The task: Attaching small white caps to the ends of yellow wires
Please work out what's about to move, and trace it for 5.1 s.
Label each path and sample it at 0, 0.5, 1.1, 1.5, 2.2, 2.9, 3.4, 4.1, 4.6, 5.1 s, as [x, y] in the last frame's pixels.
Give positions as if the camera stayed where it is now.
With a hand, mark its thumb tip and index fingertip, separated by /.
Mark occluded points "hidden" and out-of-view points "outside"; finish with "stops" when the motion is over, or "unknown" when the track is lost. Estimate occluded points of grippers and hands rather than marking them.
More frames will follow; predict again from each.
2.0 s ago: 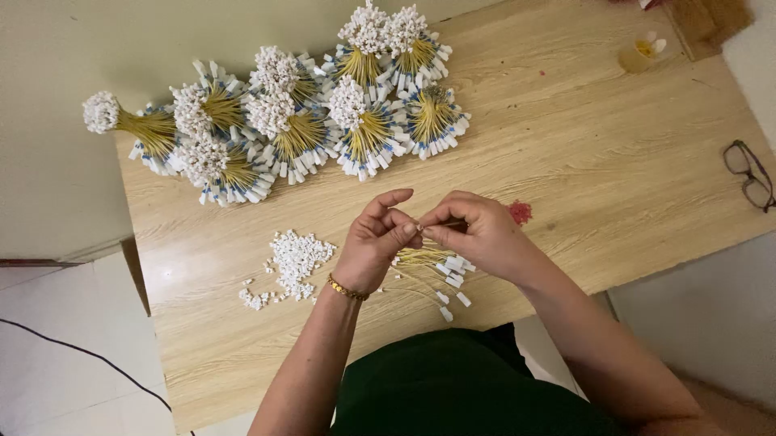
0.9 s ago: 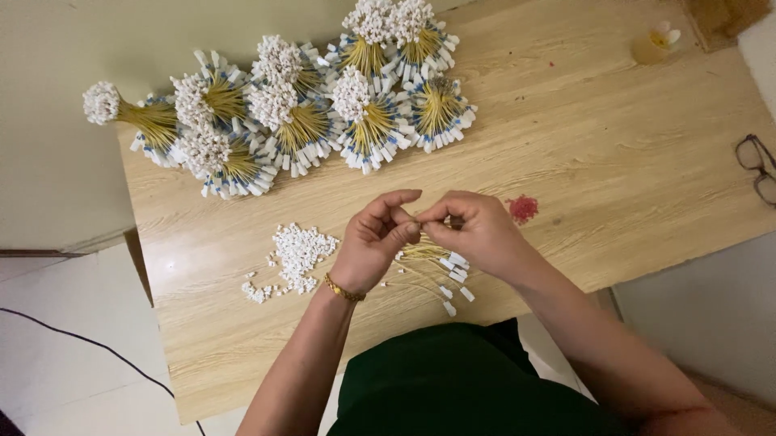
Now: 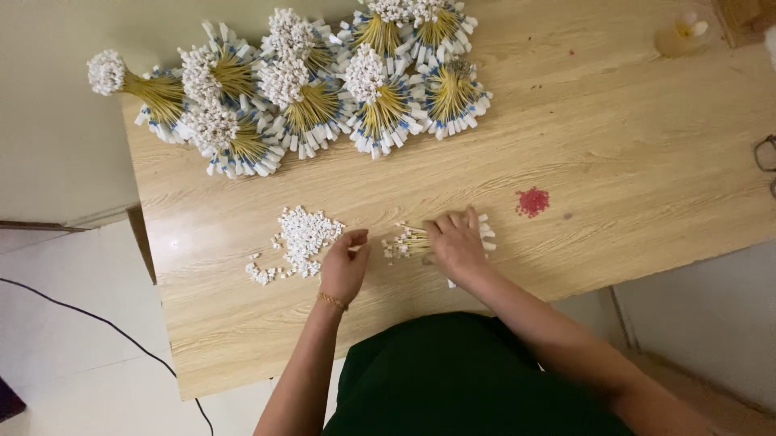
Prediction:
small loose bunch of capped yellow wires: [434, 242] [441, 243] [628, 172] [677, 155] [690, 148] stops
large bundle of uncapped yellow wires: [452, 96] [452, 96] [452, 96] [452, 96] [452, 96] [452, 96] [452, 96] [469, 108] [483, 226] [456, 237]
thin rubber band: hidden hidden hidden hidden hidden hidden hidden hidden [464, 189] [428, 220]
left hand: [368, 249]/[367, 234] [373, 283]/[374, 269] [372, 271]/[371, 263] [373, 271]/[375, 263] [373, 272]/[373, 262] [371, 270]/[372, 259] [371, 266]/[372, 257] [394, 236]/[388, 224] [503, 221]/[491, 195] [460, 233]/[460, 226]
right hand: [428, 260]/[425, 224] [431, 234]/[430, 232] [627, 165]/[639, 141] [677, 161]/[680, 142] [524, 179]/[530, 173] [560, 78]/[564, 72] [579, 32]/[582, 19] [473, 91]/[485, 93] [458, 196]/[472, 146] [440, 226]/[440, 218]

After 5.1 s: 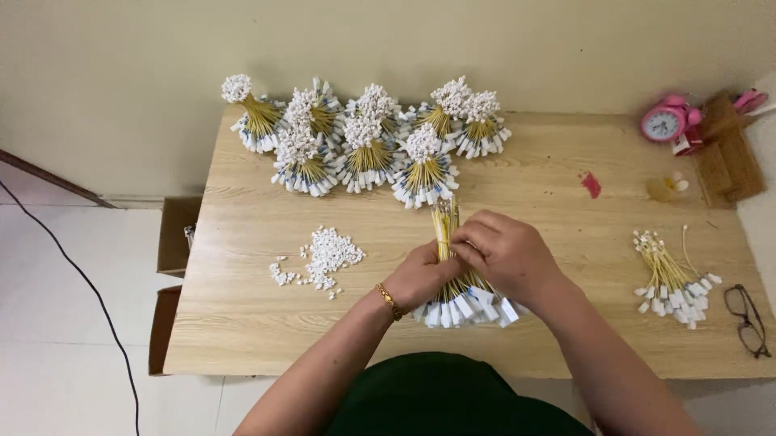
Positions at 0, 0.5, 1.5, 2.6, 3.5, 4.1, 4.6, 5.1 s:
large bundle of uncapped yellow wires: [458, 274] [470, 280] [448, 251] [435, 249] [459, 295] [450, 254] [455, 249] [468, 241]
thin rubber band: [444, 243] [460, 252] [440, 226] [475, 201] [458, 244] hidden hidden hidden
left hand: [465, 262]/[465, 260] [477, 257]/[462, 275] [447, 230]/[437, 242] [448, 261]/[441, 241] [466, 290]/[463, 277] [435, 235]/[456, 240] [445, 267]/[467, 276] [453, 230]/[476, 241]
right hand: [453, 246]/[455, 241] [472, 251]/[481, 254] [443, 225]/[449, 221] [486, 195]/[482, 201] [460, 236]/[451, 238] [618, 187]/[619, 187] [696, 179]/[689, 185] [630, 183]/[627, 183]

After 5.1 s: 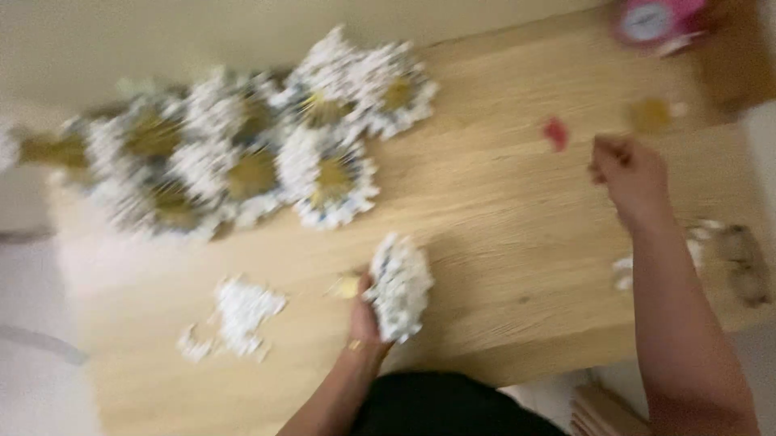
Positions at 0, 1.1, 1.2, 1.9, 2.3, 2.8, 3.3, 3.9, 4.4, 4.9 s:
large bundle of uncapped yellow wires: [389, 288] [418, 262] [418, 260] [419, 246] [413, 253] [408, 248] stops
yellow wire with white connector: hidden hidden hidden hidden hidden hidden hidden [365, 328] [405, 372] [372, 391]
left hand: [379, 253]/[413, 254] [403, 238]/[420, 254] [401, 236]/[413, 256] [408, 254]/[417, 266] [395, 306]/[378, 291] [372, 282]/[370, 270] [362, 258]/[359, 254] [347, 344]/[349, 348] [349, 392]/[353, 392] [354, 388]/[352, 387]
right hand: [601, 149]/[598, 145] [538, 207]/[548, 206] [536, 202]/[544, 203] [497, 187]/[500, 182] [398, 321]/[397, 296] [405, 341]/[399, 325] [417, 321]/[409, 307] [414, 304]/[396, 281] [468, 351]/[460, 336] [362, 397]/[361, 396]

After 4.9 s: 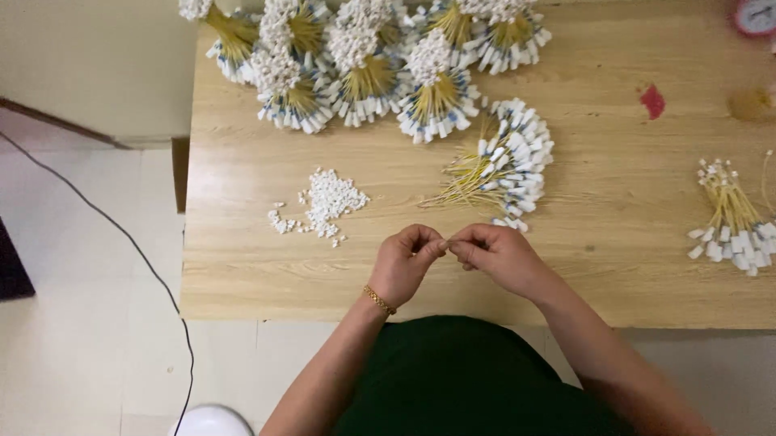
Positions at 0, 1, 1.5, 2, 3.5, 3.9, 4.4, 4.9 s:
yellow wire with white connector: [461, 247] [442, 266] [445, 257] [431, 247] [495, 232] [494, 231] [510, 228] [499, 237]
left hand: [445, 242]/[441, 245] [358, 233]/[356, 231] [397, 236]/[377, 197] [414, 242]/[413, 237] [410, 215]/[407, 214] [427, 231]/[424, 224] [463, 217]/[461, 210] [463, 230]/[470, 222]
right hand: [453, 247]/[450, 249] [429, 254]/[430, 255] [437, 257]/[437, 256] [421, 247]/[422, 245] [485, 234]/[487, 235] [484, 237]/[485, 235] [500, 228]/[501, 229] [484, 237]/[491, 239]

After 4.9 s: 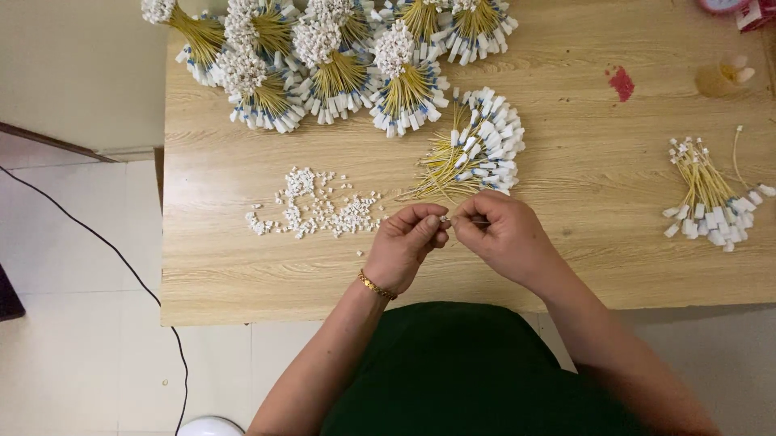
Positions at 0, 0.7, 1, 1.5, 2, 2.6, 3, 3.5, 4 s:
yellow wire with white connector: [469, 222] [473, 227] [466, 217] [475, 221] [475, 217] [459, 220] [446, 249] [465, 257] [465, 257]
yellow wire with white connector: hidden hidden hidden hidden hidden hidden hidden [453, 204] [468, 187]
left hand: [437, 219]/[443, 210] [437, 221]/[443, 216] [433, 212]/[439, 207] [428, 212]/[435, 208] [435, 214]/[441, 208] [430, 218]/[436, 212] [428, 244]/[431, 241] [423, 252]/[422, 243] [470, 202]/[468, 174]
right hand: [454, 222]/[461, 225] [449, 222]/[456, 227] [455, 212]/[450, 211] [453, 220]/[456, 219] [456, 215]/[463, 221] [446, 218]/[454, 225] [440, 246]/[445, 247] [471, 217]/[476, 209] [486, 202]/[480, 186]

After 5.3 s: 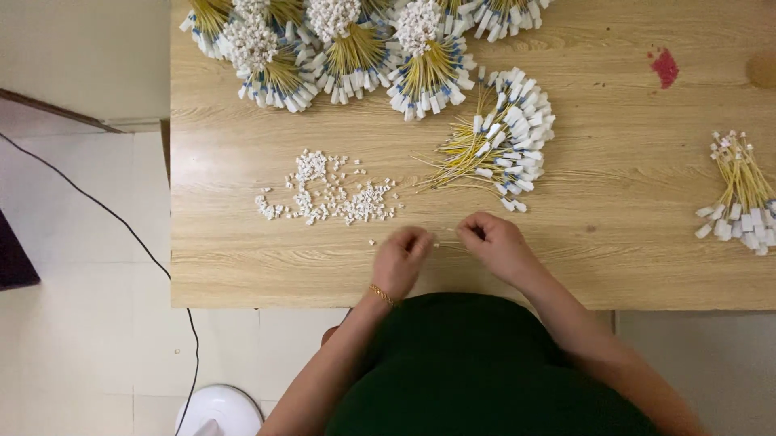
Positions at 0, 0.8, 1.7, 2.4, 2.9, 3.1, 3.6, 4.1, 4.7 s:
yellow wire with white connector: [469, 231] [492, 208] [503, 210] [498, 215] [490, 217] [489, 216] [491, 207] [493, 205] [491, 212]
small white cap: hidden [435, 193] [464, 203] [462, 208] [462, 212] [462, 211] [459, 199] [459, 201] [464, 207]
left hand: [431, 235]/[429, 235] [434, 200]/[428, 191] [456, 203]/[463, 194] [452, 208]/[458, 198] [455, 211]/[458, 204] [458, 213]/[459, 207] [449, 198]/[455, 192] [451, 201]/[457, 195] [459, 207]/[460, 201]
right hand: [460, 232]/[461, 232] [480, 212]/[478, 207] [484, 207]/[490, 209] [482, 207]/[488, 213] [474, 213]/[478, 217] [472, 215]/[475, 216] [480, 214]/[479, 211] [478, 205]/[488, 209] [474, 207]/[487, 212]

